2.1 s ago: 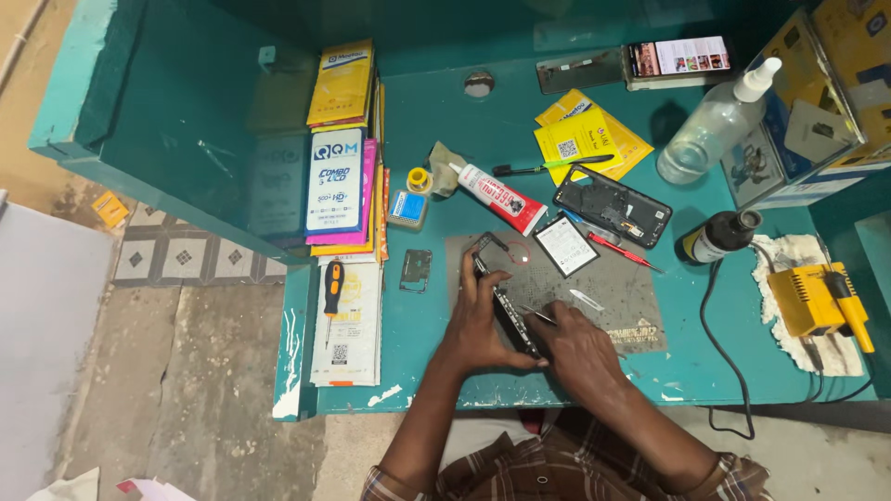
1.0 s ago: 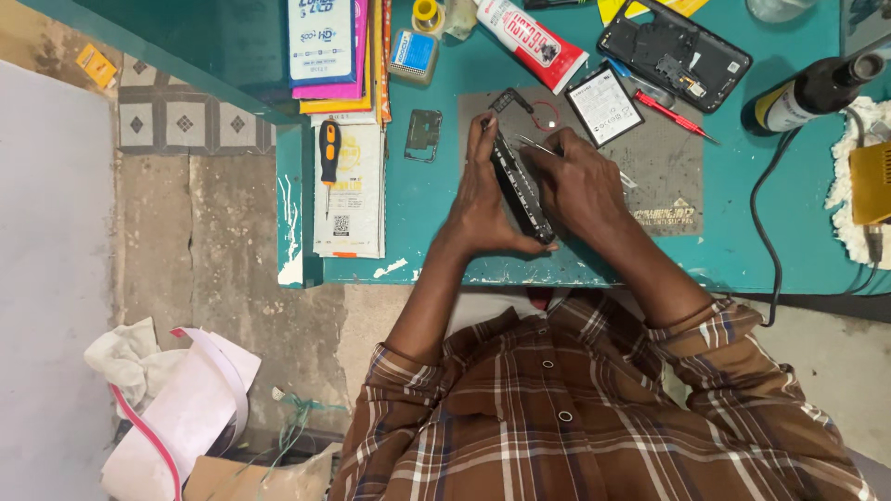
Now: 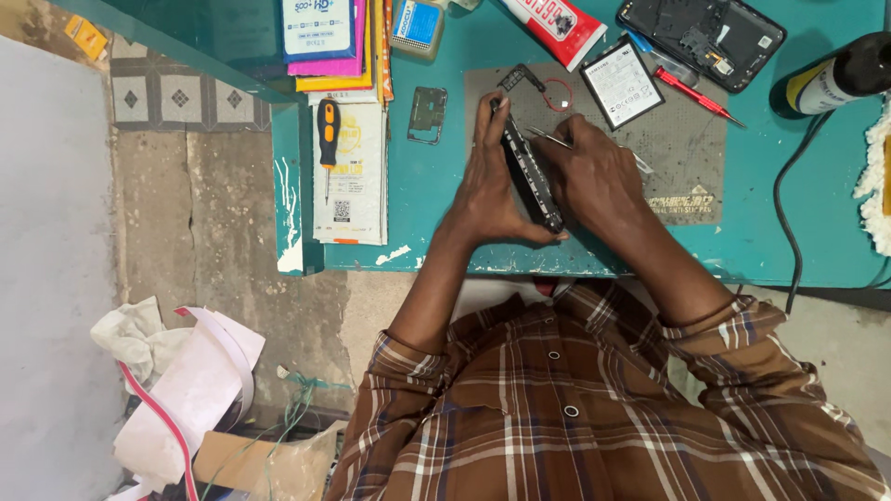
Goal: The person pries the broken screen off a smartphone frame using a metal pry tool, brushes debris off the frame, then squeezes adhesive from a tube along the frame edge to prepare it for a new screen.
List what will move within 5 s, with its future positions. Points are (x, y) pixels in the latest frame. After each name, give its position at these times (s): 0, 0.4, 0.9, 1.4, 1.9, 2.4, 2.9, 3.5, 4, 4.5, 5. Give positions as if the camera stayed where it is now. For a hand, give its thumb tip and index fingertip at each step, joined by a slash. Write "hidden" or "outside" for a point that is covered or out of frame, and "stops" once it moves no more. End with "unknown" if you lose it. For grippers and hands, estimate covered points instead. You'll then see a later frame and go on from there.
black smartphone frame: (529, 167) (529, 167) (528, 168) (529, 173) (529, 173) (529, 165) (524, 161) (525, 164) (528, 168) (492, 172) (495, 183)
metal pry tool: (576, 150) (579, 157) (589, 193) (605, 230) (613, 157) (561, 122) (561, 119) (582, 164) (612, 231) (621, 162) (621, 162)
left hand: (562, 240)/(501, 99) (565, 242)/(503, 101) (563, 241)/(502, 102) (565, 249)/(501, 107) (561, 246)/(498, 105) (559, 234)/(498, 98) (563, 233)/(498, 91) (562, 234)/(498, 93) (561, 241)/(498, 100) (555, 253)/(408, 131) (557, 258)/(477, 172)
right hand: (553, 164)/(534, 136) (558, 174)/(535, 140) (572, 212)/(549, 174) (589, 245)/(567, 210) (590, 185)/(569, 156) (540, 138)/(523, 109) (540, 135)/(522, 110) (561, 180)/(540, 150) (598, 245)/(577, 221) (641, 38)/(633, 17) outside

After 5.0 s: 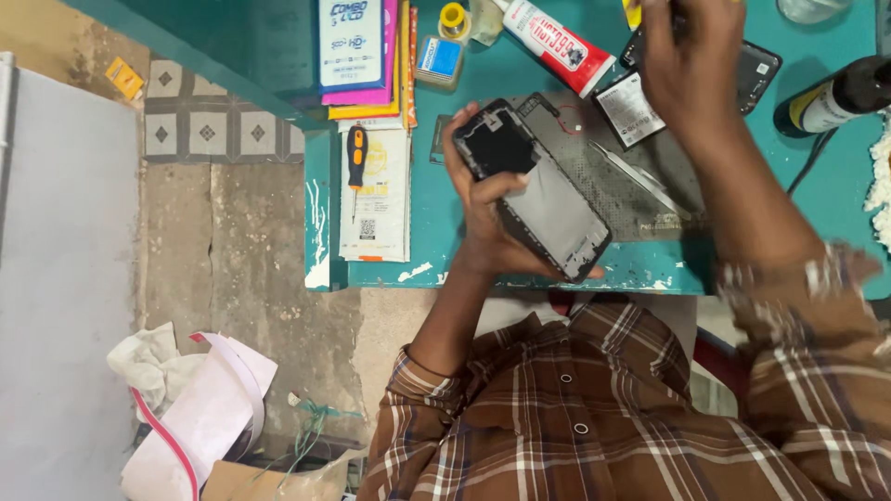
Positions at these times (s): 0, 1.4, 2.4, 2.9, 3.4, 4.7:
black smartphone frame: (532, 191) (525, 171) (506, 150) (536, 148) (599, 180) (620, 197)
green and black toothbrush: hidden (736, 137) (704, 100) (705, 144) stops
dark bottle with yellow and white label: (834, 99) (834, 99) (834, 99) (838, 95) (642, 73) (619, 70)
left hand: (590, 261)/(517, 178) (561, 214)/(509, 202) (582, 204)/(485, 157) (435, 180)/(549, 80) (488, 135)/(658, 116) (512, 130)/(695, 133)
right hand: outside (745, 175)/(731, 133) (707, 121)/(701, 85) (797, 104)/(880, 66) (667, 65)/(658, 42) (654, 68)/(625, 46)

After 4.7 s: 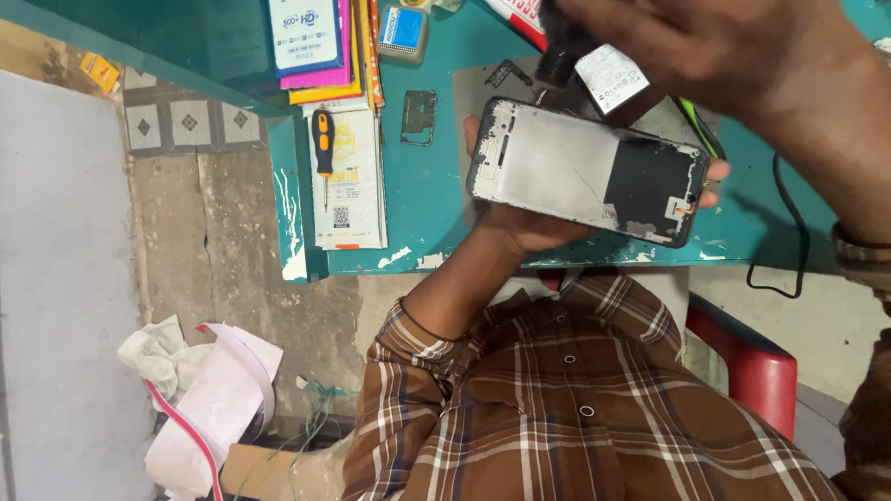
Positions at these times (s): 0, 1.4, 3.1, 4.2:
black smartphone frame: (586, 173) (568, 171) (483, 163) (508, 148)
dark bottle with yellow and white label: (578, 21) (668, 38) (789, 76) (789, 76)
left hand: (456, 102)/(672, 92) (445, 118)/(646, 81) (556, 216)/(464, 173) (501, 194)/(483, 143)
right hand: (620, 16)/outside (688, 70)/(660, 40) unknown

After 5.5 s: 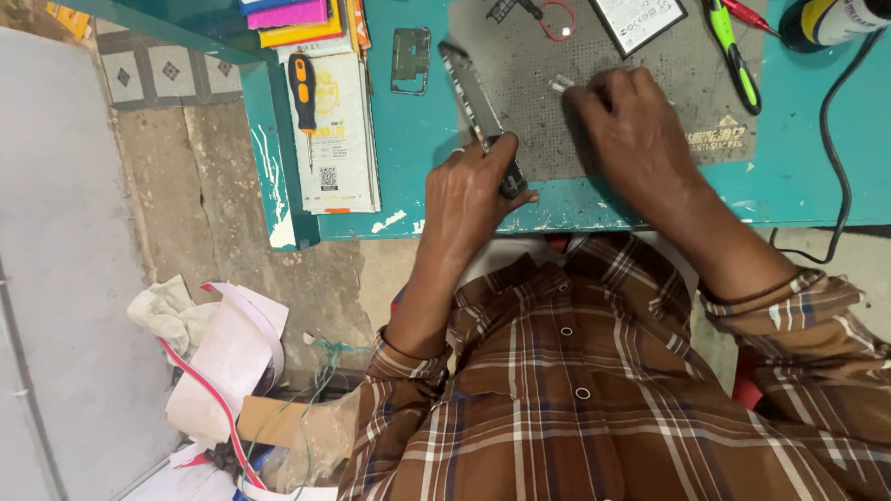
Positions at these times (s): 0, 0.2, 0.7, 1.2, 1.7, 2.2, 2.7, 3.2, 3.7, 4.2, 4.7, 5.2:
black smartphone frame: (480, 116) (479, 114) (517, 87) (517, 88) (519, 105) (523, 107) (520, 105) (523, 107) (524, 107) (522, 107) (522, 112) (505, 101)
metal pry tool: (606, 111) (590, 113) (572, 100) (552, 101) (604, 104) (607, 114) (597, 100) (610, 56) (584, 51) (583, 62) (612, 134) (644, 145)
left hand: (533, 201)/(506, 151) (538, 196)/(507, 154) (574, 182)/(541, 98) (575, 175)/(510, 23) (570, 195)/(486, 30) (573, 194)/(486, 29) (568, 195)/(485, 32) (571, 193)/(484, 31) (572, 195)/(486, 29) (568, 194)/(485, 32) (570, 196)/(483, 39) (570, 181)/(454, 39)
right hand: (594, 118)/(580, 92) (572, 133)/(551, 105) (559, 97)/(548, 84) (552, 109)/(544, 90) (570, 119)/(561, 104) (563, 130)/(556, 111) (551, 115)/(542, 96) (548, 74)/(542, 59) (520, 51)/(525, 39) (538, 70)/(529, 56) (564, 145)/(562, 129) (584, 153)/(584, 140)

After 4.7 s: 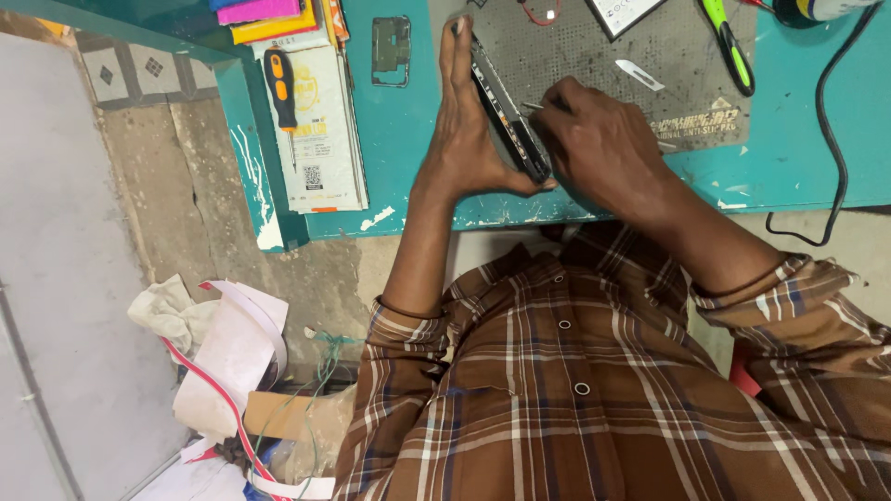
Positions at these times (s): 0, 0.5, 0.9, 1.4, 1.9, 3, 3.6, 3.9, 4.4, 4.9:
black smartphone frame: (504, 104) (486, 94) (492, 89) stops
metal pry tool: (593, 125) (624, 136) (614, 139) (608, 132) (606, 134) (608, 134) (610, 141) (606, 140) stops
left hand: (556, 188)/(459, 32) (556, 173)/(430, 33) (556, 164)/(424, 21) (557, 160)/(426, 21) stops
right hand: (548, 136)/(546, 120) (568, 144)/(567, 131) (565, 147)/(557, 132) (560, 137)/(554, 125) (558, 138)/(554, 129) (560, 142)/(550, 124) (561, 144)/(554, 130) (558, 147)/(544, 120) stops

